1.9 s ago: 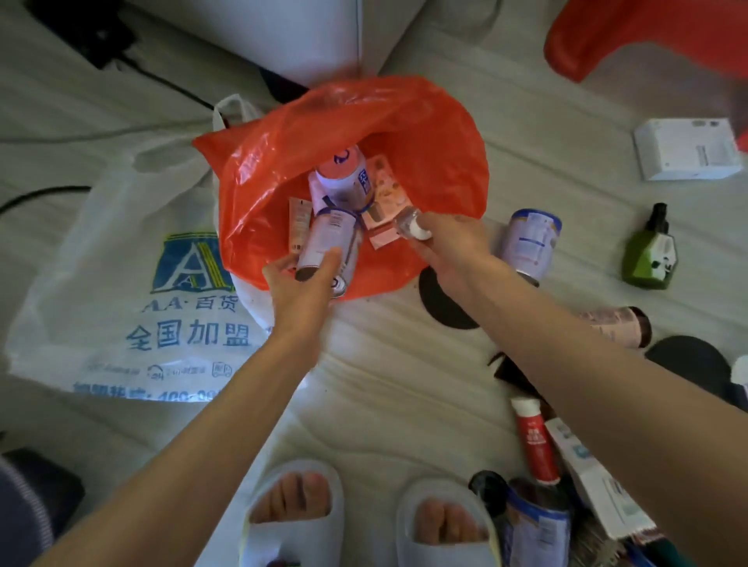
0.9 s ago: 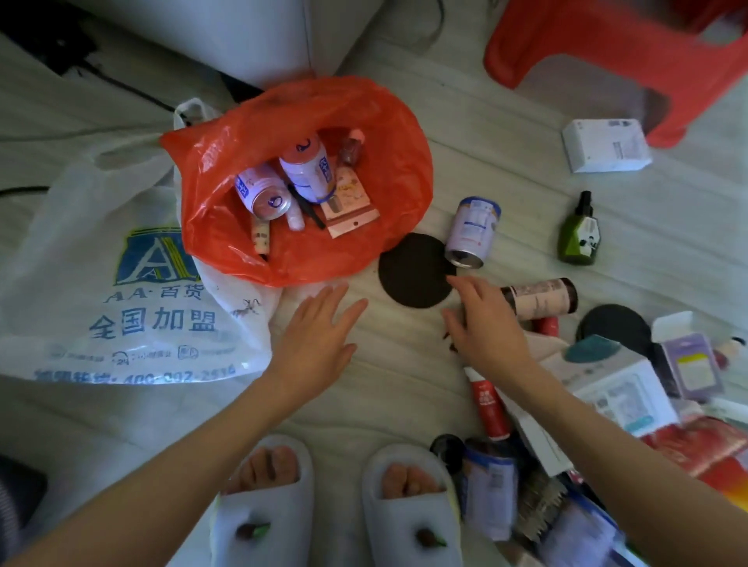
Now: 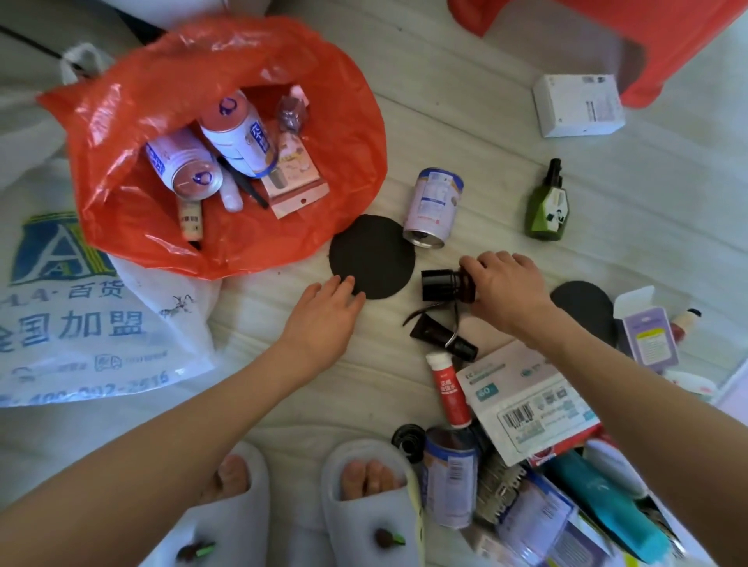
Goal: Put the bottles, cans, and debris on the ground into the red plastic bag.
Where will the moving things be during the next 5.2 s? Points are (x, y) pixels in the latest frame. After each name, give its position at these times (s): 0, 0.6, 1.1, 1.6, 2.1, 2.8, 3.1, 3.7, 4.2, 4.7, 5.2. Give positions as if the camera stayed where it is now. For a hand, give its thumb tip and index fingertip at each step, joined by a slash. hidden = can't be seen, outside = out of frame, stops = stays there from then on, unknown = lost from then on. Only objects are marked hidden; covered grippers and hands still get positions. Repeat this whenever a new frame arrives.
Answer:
red plastic bag: (224, 150) (224, 150) (224, 150) (224, 150) (224, 150) (233, 136) (223, 123) (287, 203) (300, 207) (299, 229) (290, 221)
black round coaster: (372, 256) (365, 297) (261, 250) (238, 209) (322, 256) stops
brown bottle with black cap: (473, 285) (444, 267) (381, 248) (317, 178) (312, 181) stops
left hand: (343, 316)/(358, 285) (344, 297)/(333, 250) (234, 255)/(228, 244) (227, 246)/(206, 218) (213, 255)/(212, 265) (92, 180)/(120, 201) (20, 147)/(56, 170) (89, 247)/(23, 201) (89, 91)/(94, 93) (190, 259)/(179, 187) unknown
right hand: (465, 298)/(462, 257) (422, 280)/(444, 239) (359, 236)/(374, 232) (287, 161)/(318, 177) (322, 190)/(338, 201) (314, 188)/(314, 189) (346, 177)/(331, 169) (418, 224)/(410, 239) (417, 244)/(415, 258) (436, 315)/(440, 279) unknown

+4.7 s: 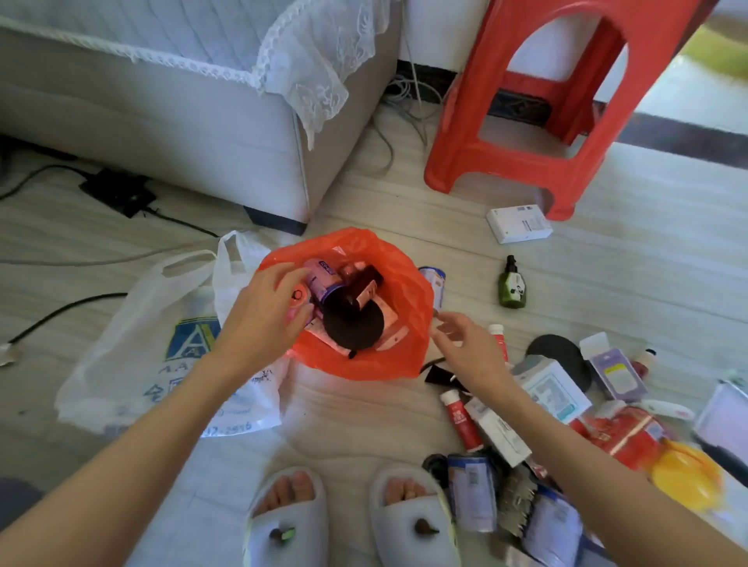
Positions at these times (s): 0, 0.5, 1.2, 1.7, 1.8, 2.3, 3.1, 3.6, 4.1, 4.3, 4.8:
white and teal carton: (528, 407) (528, 407) (528, 407) (528, 407) (531, 408) (506, 365) (318, 290) (345, 264) (343, 264) stops
red drink can: hidden (600, 437) (600, 437) (600, 437) (599, 435) (590, 402) (375, 321) (384, 304) (393, 304) (402, 305) (402, 305)
left hand: (306, 307)/(303, 275) (741, 543)/(707, 330) (543, 430)/(543, 374) (538, 454)/(537, 383) (535, 450)/(537, 380) (532, 392)/(513, 328) (326, 301)/(299, 277) (359, 284)/(335, 257) (355, 309)/(346, 291) (360, 318)/(355, 281) (410, 450)/(439, 401)
right hand: (430, 329)/(432, 314) (668, 419)/(685, 312) (626, 433)/(631, 390) (588, 458)/(623, 397) (591, 460)/(621, 398) (585, 425)/(619, 368) (363, 356)/(368, 289) (376, 332)/(376, 278) (382, 329)/(387, 295) (409, 318)/(410, 289) (503, 410)/(500, 380)

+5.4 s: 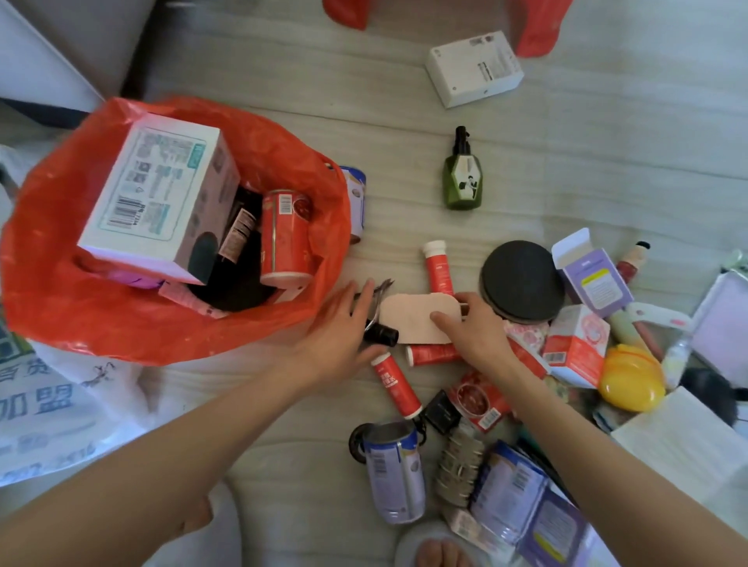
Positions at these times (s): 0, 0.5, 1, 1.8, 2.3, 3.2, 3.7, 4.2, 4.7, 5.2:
pale pink rounded case: (418, 318) (413, 334) (362, 302) (262, 218) stops
black tube with metal nippers: (376, 332) (368, 340) (301, 296) (230, 223) stops
red tube with white cap: (396, 385) (396, 385) (396, 385) (396, 385) (396, 385) (186, 315) (161, 297) (163, 337) stops
red tube with white cap: (434, 353) hidden hidden hidden (430, 350) (310, 284) (266, 283) (248, 320) stops
red tube with white cap: (438, 270) (438, 270) (438, 270) (438, 270) (438, 270) (438, 270) (438, 270) (438, 270) (438, 270) (380, 265)
red drink can: (491, 392) (491, 392) (491, 392) (491, 392) (491, 392) (491, 392) (491, 392) (491, 392) (434, 322) (442, 336)
left hand: (385, 340)/(368, 275) (374, 348)/(379, 305) (291, 292)/(293, 265) (282, 353)/(304, 311) (335, 403)/(380, 366) (172, 326)/(149, 291) (155, 313)/(142, 290) (289, 395)/(304, 356) (364, 322)/(386, 289) (375, 302)/(381, 265)
right hand: (435, 309)/(453, 292) (431, 329)/(442, 315) (391, 321)/(392, 311) (374, 302)/(378, 275) (454, 348)/(449, 332) (308, 286)/(320, 272) (257, 291)/(248, 260) (417, 329)/(426, 325) (417, 316)/(426, 322) (425, 334)/(437, 331)

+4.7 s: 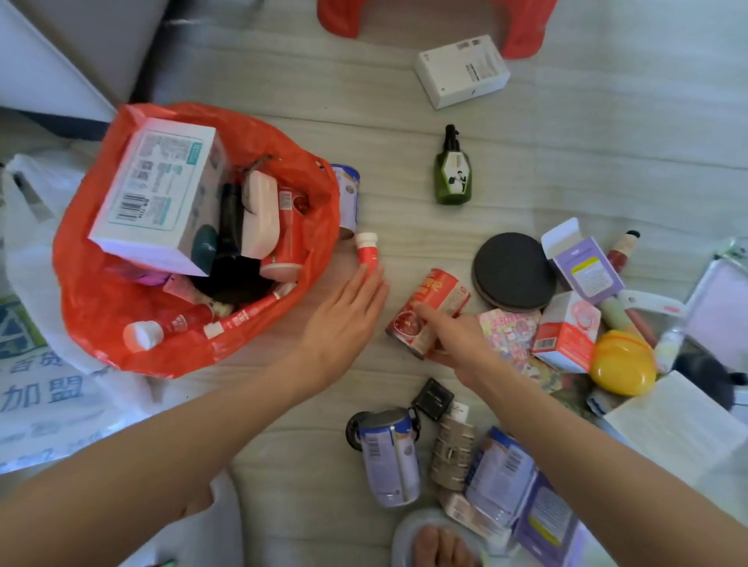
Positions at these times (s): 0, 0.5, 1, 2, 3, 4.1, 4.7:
red plastic bag: (193, 240) (193, 240) (193, 240) (192, 238) (208, 235) (198, 231) (141, 207)
red tube with white cap: (368, 257) (374, 257) (357, 306) (41, 349) (41, 349) hidden hidden
red drink can: (428, 312) (438, 319) (436, 313) (148, 306) (114, 314) (114, 314) hidden
left hand: (357, 309)/(379, 278) (370, 293)/(375, 257) (357, 333)/(356, 307) (104, 325)/(50, 298) (79, 331)/(78, 333) outside outside
right hand: (410, 304)/(420, 311) (417, 322)/(430, 320) (423, 301)/(432, 302) (209, 298)/(239, 297) (306, 239)/(332, 248) (293, 142)/(342, 146) outside

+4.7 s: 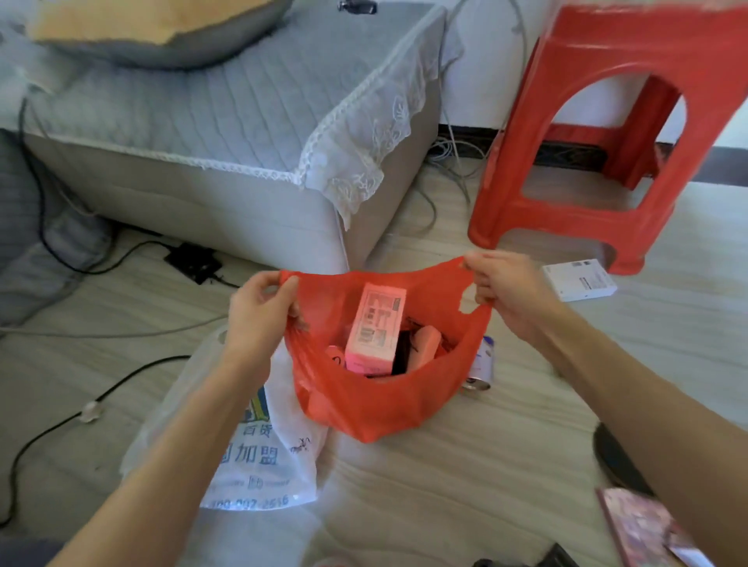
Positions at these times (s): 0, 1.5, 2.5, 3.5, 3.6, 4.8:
red plastic bag: (383, 348) (395, 378) (395, 378) (395, 378) (395, 378) (401, 379)
lavender can with blue rim: (479, 362) (479, 362) (516, 389) (368, 352) (349, 349) (431, 361)
stack of dark round coasters: (619, 458) (619, 458) (641, 447) (483, 285) (453, 257) (470, 335)
left hand: (294, 278)/(296, 284) (564, 406)/(573, 367) (530, 415)/(514, 366) (365, 356)/(358, 337) (346, 352)/(342, 336) (424, 359)/(411, 326)
right hand: (463, 253)/(464, 265) (661, 419)/(668, 386) (620, 463)/(617, 455) (544, 257)/(523, 262) (505, 257)/(492, 247) (486, 325)/(489, 329)

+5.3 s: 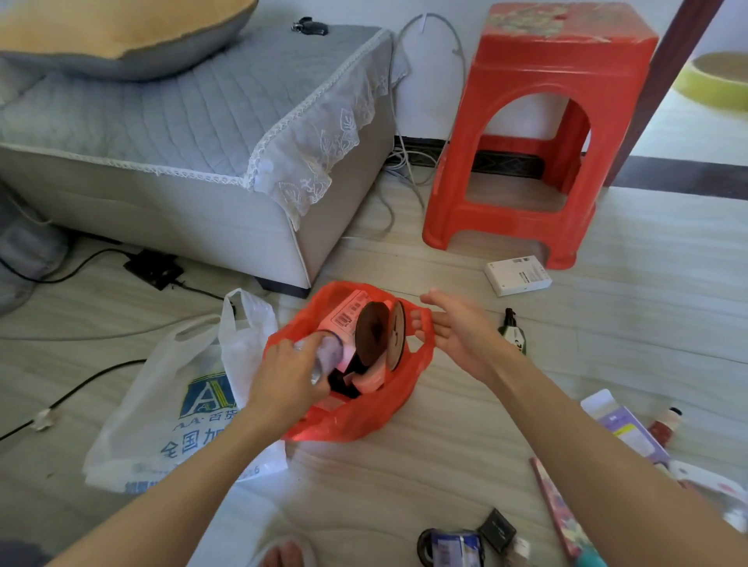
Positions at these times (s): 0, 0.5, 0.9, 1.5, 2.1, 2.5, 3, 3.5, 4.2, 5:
red plastic bag: (348, 362) (350, 359) (342, 363) (346, 368) (337, 358) (341, 357) (387, 385) (385, 391) stops
lavender can with blue rim: (324, 353) (314, 347) (318, 373) (285, 383) (285, 383) (285, 383) hidden hidden hidden hidden
lavender can with blue rim: (456, 549) (456, 549) (456, 549) (456, 549) (456, 549) (456, 549) (456, 549) (456, 549) (456, 549) outside
left hand: (323, 374)/(323, 327) (311, 367)/(306, 329) (311, 416)/(312, 387) (255, 401)/(271, 373) (254, 365)/(249, 347) (242, 306)/(251, 316) (288, 332)/(291, 344) (349, 323)/(339, 276) (548, 532)/(559, 484) outside/(449, 554)
right hand: (426, 290)/(416, 299) (423, 307)/(410, 317) (402, 322)/(392, 322) (403, 354)/(403, 362) (405, 281)/(396, 282) (436, 264)/(424, 275) (488, 309)/(487, 313) (501, 339)/(514, 318) outside/(670, 539) outside

